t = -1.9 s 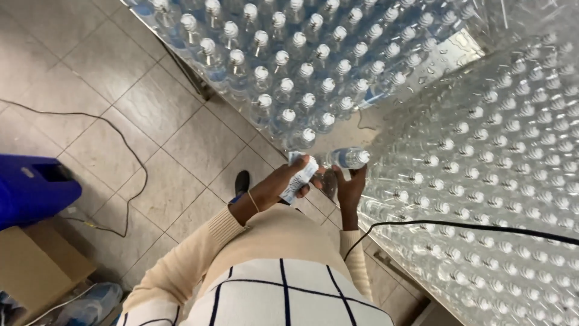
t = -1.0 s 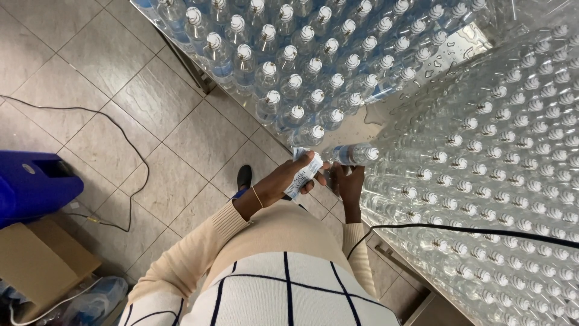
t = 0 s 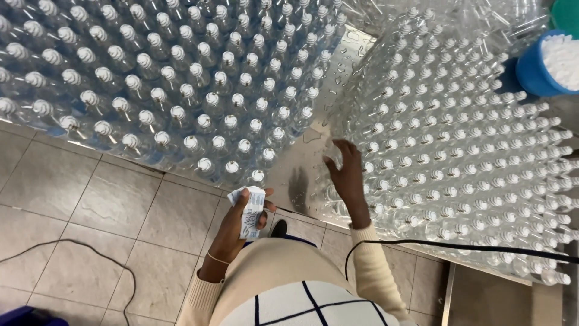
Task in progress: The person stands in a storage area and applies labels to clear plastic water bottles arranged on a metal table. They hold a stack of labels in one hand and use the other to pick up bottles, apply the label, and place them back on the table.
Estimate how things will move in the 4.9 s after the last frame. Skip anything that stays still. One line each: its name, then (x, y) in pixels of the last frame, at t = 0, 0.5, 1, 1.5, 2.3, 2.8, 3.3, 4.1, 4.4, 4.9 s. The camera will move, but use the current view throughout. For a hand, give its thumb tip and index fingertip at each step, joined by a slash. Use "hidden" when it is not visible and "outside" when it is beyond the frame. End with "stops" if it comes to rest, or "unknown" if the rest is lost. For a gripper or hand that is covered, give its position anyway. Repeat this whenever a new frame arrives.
stack of printed labels: (251, 212) (280, 212) (284, 214) (291, 220) (271, 222) (255, 229) (252, 225) (276, 218) (294, 217) (296, 223)
clear white-capped water bottle: hidden (340, 190) (310, 183) (306, 185) (306, 185) (306, 182) (305, 179) (294, 141) stops
clear white-capped water bottle: hidden hidden hidden hidden hidden hidden hidden (353, 170) (338, 174) (308, 183)
blue and white label sleeve: hidden hidden hidden hidden (312, 182) (309, 180) (299, 182) hidden hidden hidden
left hand: (244, 190)/(270, 191) (281, 194)/(302, 198) (287, 194)/(306, 202) (295, 199)/(310, 211) (274, 201)/(290, 215) (259, 208)/(276, 225) (256, 203)/(272, 220) (277, 200)/(295, 205) (297, 197)/(315, 209) (301, 204)/(314, 212)
right hand: (325, 159)/(337, 140) (340, 190)/(352, 185) (306, 190)/(312, 175) (306, 207)/(305, 192) (326, 184)/(322, 170) (299, 192)/(326, 169) (289, 192)/(308, 178) (349, 169)/(363, 157) (342, 169)/(351, 168) (307, 188)/(311, 174)

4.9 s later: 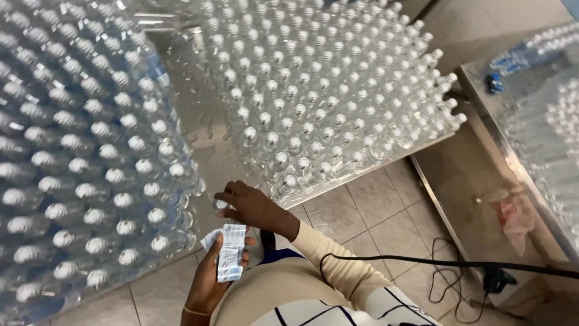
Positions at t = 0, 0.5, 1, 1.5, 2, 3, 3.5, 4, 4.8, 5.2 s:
stack of printed labels: (230, 252) (229, 247) (217, 254) (207, 253) (210, 252) (202, 264) (199, 266) (210, 259) (224, 253) (225, 255)
clear white-capped water bottle: (222, 206) (224, 207) (224, 207) (224, 207) (222, 210) (230, 209) (190, 205) (182, 207) stops
clear white-capped water bottle: hidden hidden hidden hidden hidden hidden hidden (251, 147) (226, 208) (226, 208)
blue and white label sleeve: hidden hidden (226, 229) (221, 206) (221, 207) (230, 213) hidden hidden hidden hidden
left hand: (220, 234)/(242, 228) (222, 232)/(241, 228) (210, 234)/(236, 235) (195, 242)/(223, 237) (200, 240)/(225, 238) (187, 252)/(216, 245) (183, 255)/(212, 247) (193, 246)/(226, 239) (213, 239)/(239, 230) (216, 239)/(240, 232)
right hand: (222, 213)/(217, 197) (235, 230)/(228, 218) (236, 219)/(230, 209) (231, 197)/(222, 194) (227, 217)/(229, 199) (230, 221)/(239, 203) (211, 212)/(206, 191) (243, 144)/(253, 134) (230, 230)/(223, 212) (233, 231)/(224, 211)

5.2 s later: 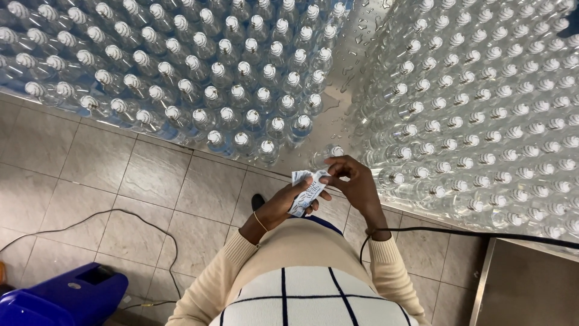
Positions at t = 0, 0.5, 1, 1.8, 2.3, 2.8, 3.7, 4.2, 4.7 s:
stack of printed labels: (306, 193) (301, 185) (296, 182) (267, 190) (251, 193) (253, 195) (310, 206) (320, 218) (306, 211)
clear white-capped water bottle: (331, 156) (331, 156) (331, 156) (327, 158) (296, 151) (291, 151) stops
blue and white label sleeve: (315, 184) (334, 165) (331, 155) (323, 160) (293, 155) hidden hidden hidden hidden
blue and white label sleeve: hidden hidden hidden hidden hidden hidden hidden (333, 201) (337, 155)
left hand: (311, 175)/(328, 184) (304, 166)/(322, 182) (295, 166)/(314, 181) (261, 174)/(281, 182) (246, 179)/(267, 181) (252, 182)/(271, 192) (312, 191)/(326, 206) (321, 195)/(340, 205) (303, 192)/(322, 192)
right hand: (322, 179)/(327, 158) (345, 159)/(345, 148) (349, 161)/(342, 146) (316, 170)/(332, 159) (284, 163)/(303, 150) (357, 180)/(389, 187) (337, 185)/(344, 172) (340, 189)/(339, 179) (348, 156)/(346, 146)

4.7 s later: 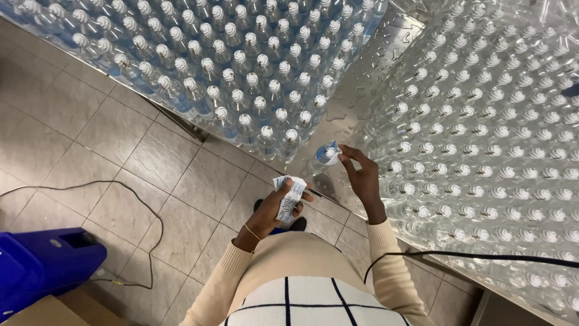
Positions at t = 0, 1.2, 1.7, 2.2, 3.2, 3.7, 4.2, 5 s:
stack of printed labels: (289, 199) (258, 190) (255, 190) (279, 190) (313, 171) (335, 168) (326, 163) (289, 161)
clear white-capped water bottle: (322, 158) (322, 162) (311, 146) (309, 136) stops
blue and white label sleeve: (328, 153) (317, 165) (309, 152) hidden hidden hidden hidden hidden
blue and white label sleeve: hidden hidden hidden hidden hidden hidden (335, 160) (359, 121)
left hand: (289, 178)/(308, 186) (256, 172)/(277, 178) (255, 171)/(275, 179) (287, 173)/(300, 190) (320, 153)/(336, 169) (347, 149)/(358, 166) (336, 145)/(348, 165) (291, 141)/(310, 156)
right hand: (338, 156)/(339, 146) (308, 175)/(326, 163) (301, 161)/(315, 148) (308, 182)/(316, 166) (356, 126)/(365, 116) (349, 163)/(351, 147) (344, 157)/(347, 144) (364, 132)/(369, 115)

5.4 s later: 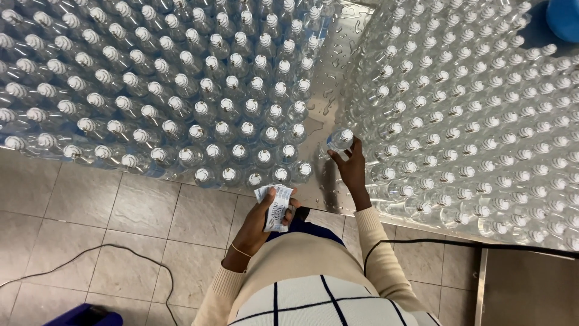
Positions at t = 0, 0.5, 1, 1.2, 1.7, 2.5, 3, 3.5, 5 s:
stack of printed labels: (276, 207) (268, 213) (273, 217) (275, 216) (276, 215) (307, 193) (318, 190) (312, 191) (297, 199)
clear white-capped water bottle: (338, 142) (335, 145) (310, 156) (308, 160) stops
blue and white label sleeve: (339, 140) (330, 148) hidden hidden hidden hidden hidden hidden hidden
blue and white label sleeve: hidden hidden hidden hidden hidden hidden hidden (346, 150) (325, 159)
left hand: (274, 189)/(295, 191) (263, 195)/(285, 195) (271, 199)/(289, 203) (273, 199)/(290, 205) (279, 199)/(295, 210) (307, 169)/(331, 178) (326, 171)/(343, 182) (315, 171)/(333, 180) (297, 181)/(314, 184)
right hand: (329, 150)/(351, 134) (319, 154)/(339, 140) (304, 169)/(306, 156) (300, 175)/(303, 155) (350, 132)/(354, 118) (339, 150)/(345, 144) (331, 181)/(334, 169) (357, 146)/(358, 140) (319, 168)/(334, 150)

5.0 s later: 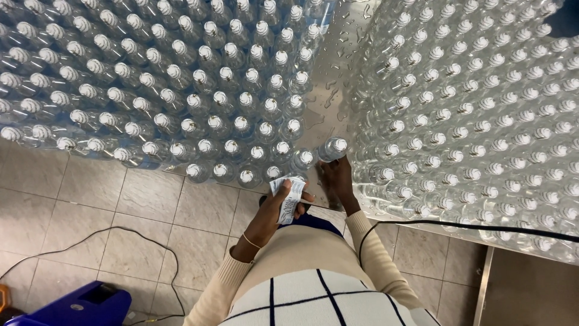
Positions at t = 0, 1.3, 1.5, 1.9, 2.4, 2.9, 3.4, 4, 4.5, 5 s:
stack of printed labels: (289, 198) (294, 197) (304, 197) (308, 198) (307, 201) (303, 199) (303, 187) (297, 185) stops
clear white-capped water bottle: (330, 151) (308, 143) stops
blue and white label sleeve: hidden hidden hidden hidden (321, 189) (327, 182) (345, 171) (351, 139) (350, 143) (348, 143)
left hand: (288, 181)/(307, 182) (295, 178)/(316, 182) (305, 177)/(328, 185) (316, 177)/(337, 190) (312, 179)/(332, 190) (310, 180)/(332, 191) (300, 175)/(323, 184) (293, 174)/(314, 182) stops
right hand: (318, 163)/(335, 145) (352, 142)/(364, 142) (343, 143)/(360, 133) (320, 194)/(320, 173) (334, 176)/(334, 164) (345, 173)/(335, 157) (355, 161)/(348, 147) (368, 146)/(366, 132) (365, 147)/(362, 133) (336, 152)/(368, 136)

